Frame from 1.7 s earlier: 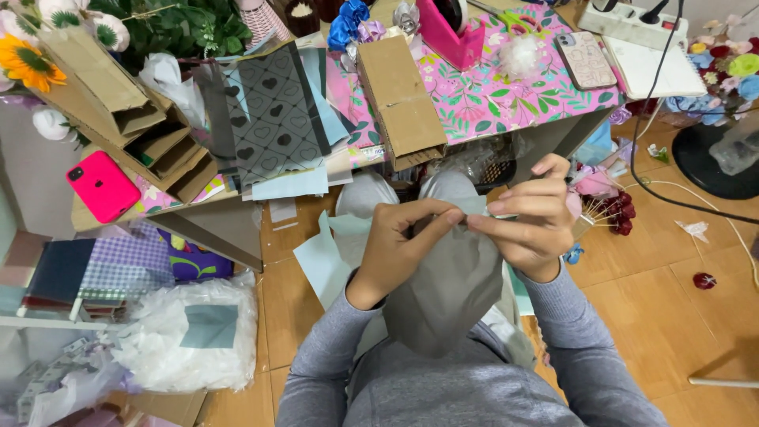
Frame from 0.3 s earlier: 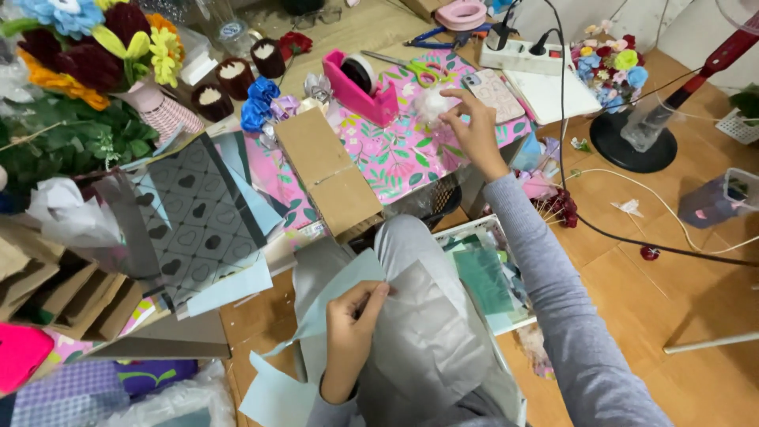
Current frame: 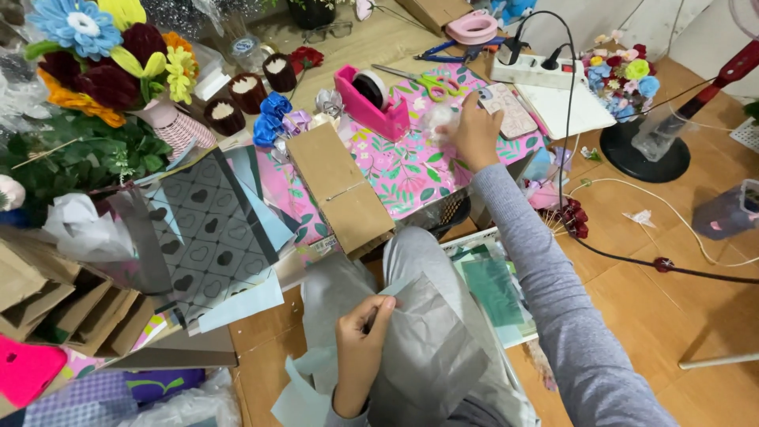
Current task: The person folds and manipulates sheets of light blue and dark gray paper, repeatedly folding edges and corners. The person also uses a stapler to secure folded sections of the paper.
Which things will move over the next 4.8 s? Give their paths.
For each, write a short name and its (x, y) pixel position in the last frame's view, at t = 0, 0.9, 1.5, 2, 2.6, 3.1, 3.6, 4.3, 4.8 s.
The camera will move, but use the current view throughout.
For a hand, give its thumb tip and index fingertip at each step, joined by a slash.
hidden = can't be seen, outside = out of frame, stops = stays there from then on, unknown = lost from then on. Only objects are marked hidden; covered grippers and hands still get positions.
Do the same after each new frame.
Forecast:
dark gray paper sheet: (429, 348) (434, 385) (435, 407) (434, 412) (430, 409) (437, 400) (439, 406) (460, 378) (468, 382)
light blue paper sheet: (314, 374) (290, 410) outside outside outside outside outside outside outside
left hand: (390, 300)/(400, 315) (405, 329)/(402, 325) (407, 338)/(409, 336) (393, 345)/(397, 341) (382, 354)/(402, 340) (401, 343)/(401, 343) (397, 336)/(405, 341) (376, 342)/(392, 350) (416, 337)/(425, 322)
right hand: (436, 128)/(472, 96) (420, 327)/(416, 315) (411, 338)/(413, 330) (437, 320)/(435, 297) (430, 340)/(426, 333) (433, 335)/(428, 325) (436, 328)/(445, 333) (451, 316)/(454, 327) (461, 308)/(449, 315)

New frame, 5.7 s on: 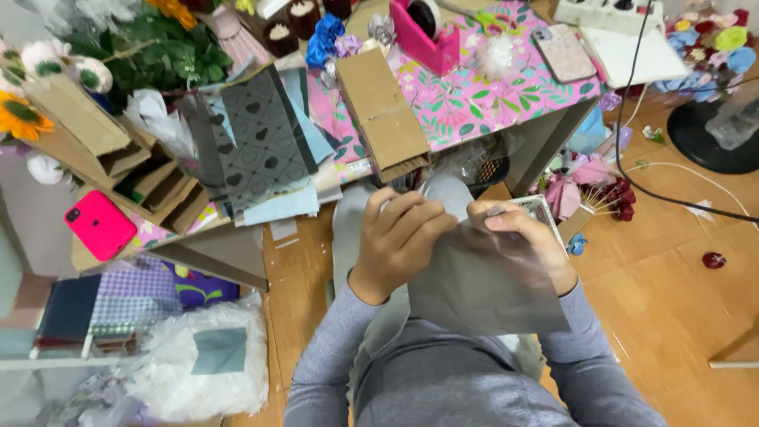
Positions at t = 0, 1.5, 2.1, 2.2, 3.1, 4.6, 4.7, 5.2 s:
dark gray paper sheet: (484, 279) (482, 286) (424, 231) (424, 225) (429, 255) stops
light blue paper sheet: (385, 318) hidden (461, 265) (390, 227) (460, 273) (466, 259) stops
left hand: (443, 213)/(455, 217) (438, 229)/(441, 230) (445, 238)/(445, 254) (448, 242)/(443, 257) (459, 261)/(442, 230) (431, 202)/(430, 204) stops
right hand: (488, 222)/(475, 234) (483, 234)/(491, 253) (453, 261)/(462, 274) (449, 270)/(459, 285) (430, 261)/(432, 244) (441, 203)/(437, 203) stops

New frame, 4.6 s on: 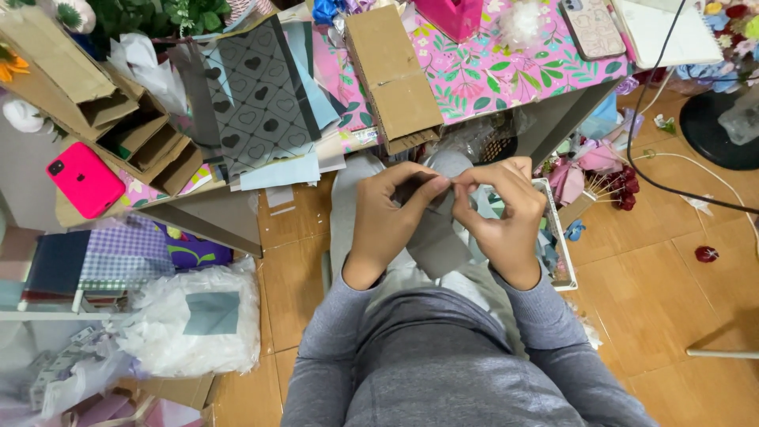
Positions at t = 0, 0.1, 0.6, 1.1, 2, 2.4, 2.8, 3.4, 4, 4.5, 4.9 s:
dark gray paper sheet: (434, 231) (438, 232) (438, 234) (419, 230) (389, 206) (391, 210) (401, 208) (399, 181) (402, 199) (392, 219) (398, 244)
light blue paper sheet: (480, 243) (479, 241) (478, 239) (475, 251) (433, 257) (443, 251) (465, 229) (479, 179) (475, 149) (441, 177) (448, 194)
left hand: (448, 180)/(446, 182) (452, 179)/(451, 181) (447, 177)/(447, 182) (442, 177)/(438, 183) (409, 151)/(405, 155) (405, 161)/(403, 172) (407, 159)/(406, 173) (383, 125)/(382, 134) (352, 171)/(350, 173) (353, 163)/(380, 160) (454, 215)/(450, 185)
right hand: (458, 182)/(455, 181) (460, 180)/(456, 179) (462, 183)/(458, 184) (462, 189)/(460, 195) (539, 97)/(534, 94) (536, 20)/(546, 22) (518, 27)/(542, 28) (498, 61)/(514, 38) (494, 159)/(495, 156) (493, 183)/(479, 183) (488, 194)/(485, 192)

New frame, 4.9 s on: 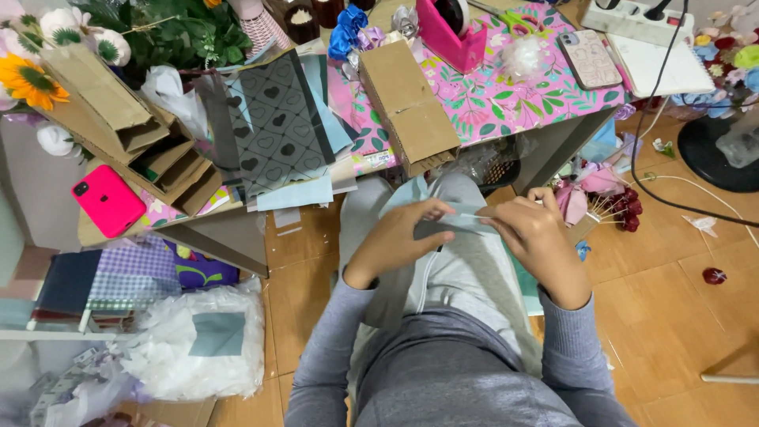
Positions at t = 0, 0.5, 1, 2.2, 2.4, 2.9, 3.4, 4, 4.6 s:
dark gray paper sheet: (403, 267) (466, 250) (458, 258) (439, 255) (434, 238) (407, 215) (425, 232) (441, 244) (417, 228)
light blue paper sheet: (451, 219) (497, 231) (490, 199) (478, 205) (476, 181) (465, 179) (457, 178) (481, 244) (454, 264)
left hand: (456, 240)/(452, 211) (478, 220)/(484, 215) (457, 211)/(462, 210) (423, 189)/(440, 178) (403, 178)/(398, 145) (441, 197)/(373, 154) (437, 205)/(403, 166) (465, 231)/(432, 174) (446, 226)/(417, 191)
right hand: (488, 219)/(485, 217) (521, 195)/(527, 197) (514, 167)/(516, 169) (492, 180)/(499, 168) (506, 168)/(513, 156) (500, 172)/(508, 167) (504, 173)/(515, 153) (459, 203)/(439, 180) (463, 181)/(488, 188)

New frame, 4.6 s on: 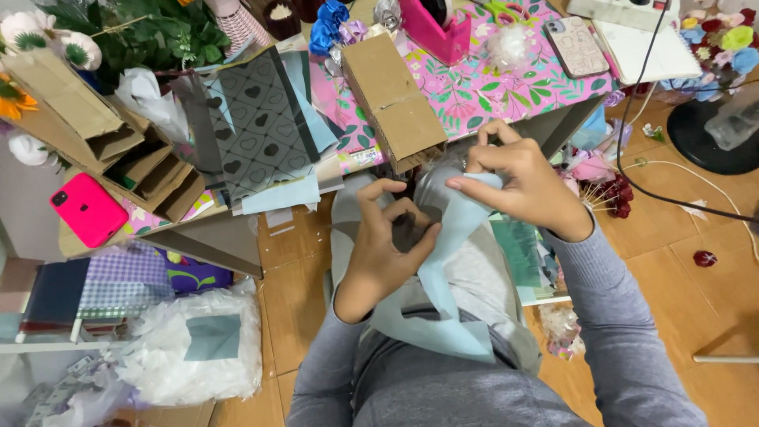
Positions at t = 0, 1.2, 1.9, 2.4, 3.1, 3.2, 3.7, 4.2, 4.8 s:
dark gray paper sheet: (406, 231) (376, 221) (277, 240) (227, 257) (168, 307) (180, 308) (303, 231) (292, 190) (283, 153)
light blue paper sheet: (445, 267) (458, 247) (443, 242) (430, 219) (418, 218) (418, 219) (436, 208) (438, 27) (420, 75)
left hand: (436, 228)/(404, 195) (450, 247)/(429, 272) (227, 244)/(207, 262) (175, 260)/(156, 264) (104, 326)/(98, 327) (117, 316)/(114, 314) (257, 200)/(262, 193) unknown
right hand: (451, 182)/(476, 188) (494, 172)/(523, 198) (560, 109)/(584, 152) (564, 74)/(595, 120) (553, 65)/(580, 107) (554, 65)/(584, 109) (520, 84)/(547, 116) outside outside/(544, 6)

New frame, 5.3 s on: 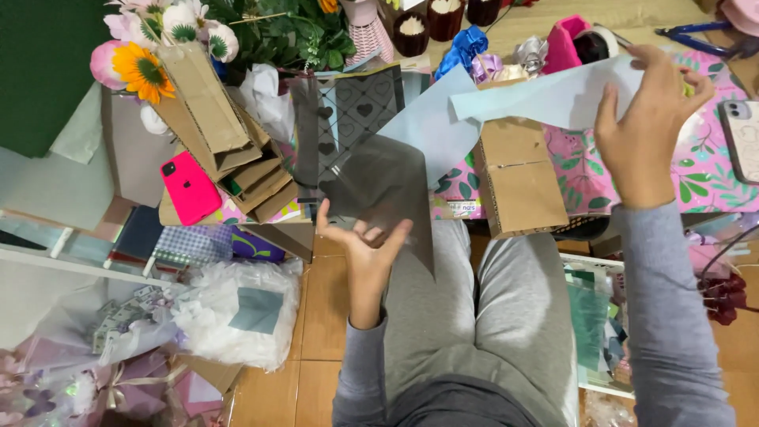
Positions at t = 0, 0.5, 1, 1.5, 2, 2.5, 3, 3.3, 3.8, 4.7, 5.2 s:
dark gray paper sheet: (377, 196) (354, 207) (321, 219) (322, 237) (414, 247) (497, 276) (533, 291) (518, 285) (427, 240) (508, 285) (491, 286)
light blue paper sheet: (486, 107) (462, 112) (442, 114) (450, 147) (467, 166) stops
left hand: (402, 222)/(332, 200) (355, 225)/(298, 214) (314, 240)/(249, 239) (295, 266)/(228, 268) (408, 288)/(341, 278) (462, 315)/(386, 292) (476, 332)/(394, 309) (462, 314)/(383, 292) (423, 276)/(361, 280) (496, 315)/(471, 284) (476, 316)/(453, 286)
right hand: (608, 83)/(620, 69) (450, 179)/(440, 153) (449, 180)/(437, 156) (449, 163)/(444, 157) (461, 320)/(474, 306) (462, 355)/(476, 348) (476, 339)/(485, 337) (471, 339)/(478, 334) (515, 334)/(522, 334) (684, 120)/(695, 109) (671, 136)/(683, 123)

